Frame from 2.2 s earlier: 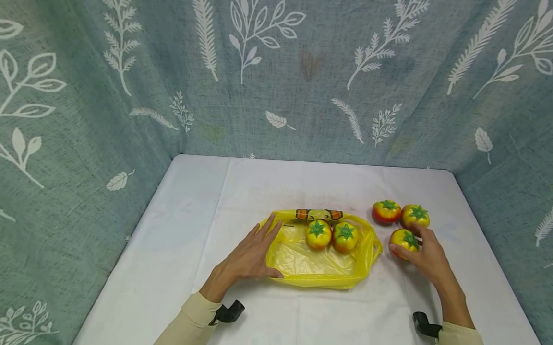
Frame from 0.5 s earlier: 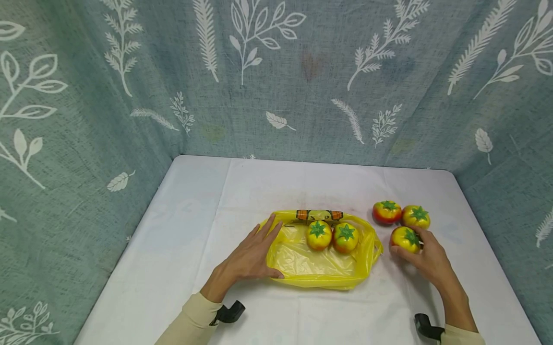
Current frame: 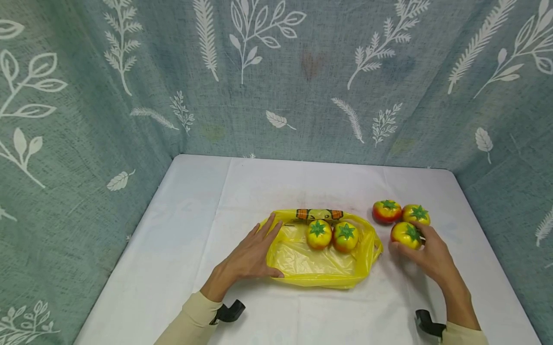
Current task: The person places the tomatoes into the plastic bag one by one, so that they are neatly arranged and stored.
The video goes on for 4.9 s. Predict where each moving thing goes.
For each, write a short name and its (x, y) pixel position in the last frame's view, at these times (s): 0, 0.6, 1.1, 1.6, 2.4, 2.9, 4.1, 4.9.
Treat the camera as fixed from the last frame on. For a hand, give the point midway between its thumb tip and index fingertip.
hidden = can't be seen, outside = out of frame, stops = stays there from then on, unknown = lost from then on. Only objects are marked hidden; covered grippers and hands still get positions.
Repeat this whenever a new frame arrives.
yellow-red tomato with green top: (405, 237) (401, 229) (393, 220) (384, 215) (360, 208) (355, 207) (340, 205) (326, 208)
right hand: (392, 233) (387, 225) (377, 217) (369, 212) (345, 205) (340, 204) (324, 204) (308, 207)

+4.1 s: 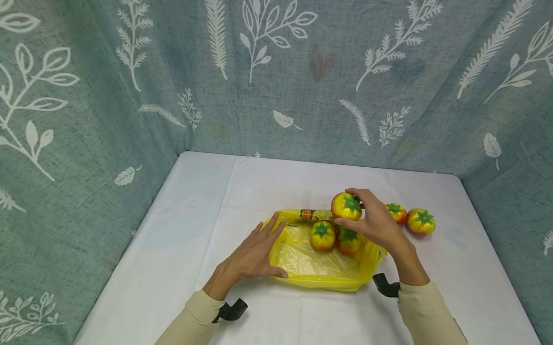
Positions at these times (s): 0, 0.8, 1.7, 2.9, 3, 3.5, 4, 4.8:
yellow-red tomato with green top: (346, 207) (331, 210) (313, 213) (301, 223) (301, 224) (300, 227) stops
right hand: (330, 205) (314, 208) (297, 212) (286, 223) stops

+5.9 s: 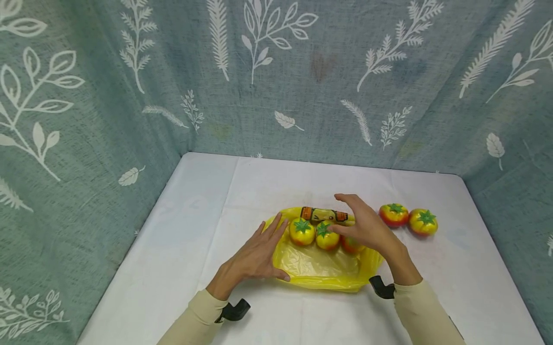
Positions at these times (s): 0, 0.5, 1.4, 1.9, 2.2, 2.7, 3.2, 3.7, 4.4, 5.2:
yellow-red tomato with green top: (423, 222) (423, 222) (423, 222) (423, 222) (423, 222) (424, 224) (425, 227) (423, 225) (412, 228) (389, 232)
right hand: (321, 212) (366, 208) (415, 209) (414, 215) (413, 217) (414, 220) (415, 222) (413, 221) (403, 225) (380, 230)

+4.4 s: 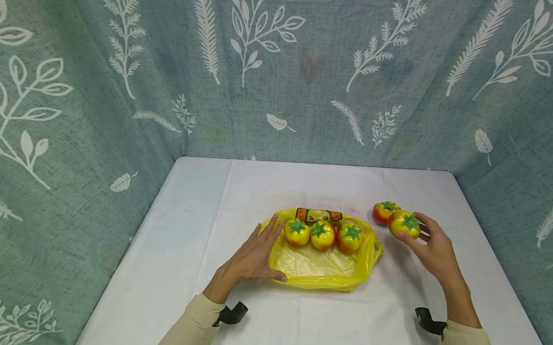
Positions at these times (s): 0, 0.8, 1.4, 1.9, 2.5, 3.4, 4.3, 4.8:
yellow-red tomato with green top: (404, 225) (381, 230) (366, 236) (354, 245) (349, 255) (344, 262) stops
right hand: (395, 222) (372, 228) (355, 235) (343, 245) (336, 253) (332, 263) (336, 262) (366, 227)

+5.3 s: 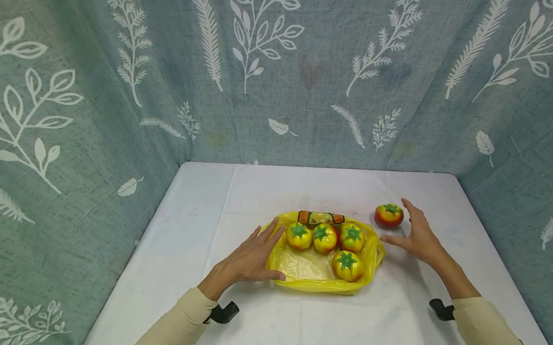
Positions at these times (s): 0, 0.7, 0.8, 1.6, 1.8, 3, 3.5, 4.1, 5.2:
right hand: (381, 217) (385, 213) (386, 213) (385, 211) (385, 211) (379, 212) (378, 212) (378, 212) (376, 206)

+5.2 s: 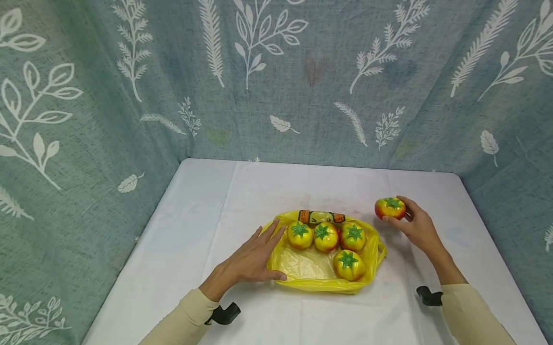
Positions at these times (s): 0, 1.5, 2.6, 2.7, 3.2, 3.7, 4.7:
redder tomato with green top: (391, 209) (370, 212) (341, 236) (340, 237) (334, 244) (331, 250) (327, 259)
right hand: (379, 205) (358, 210) (327, 235) (326, 236) (323, 242) (318, 248) (316, 257)

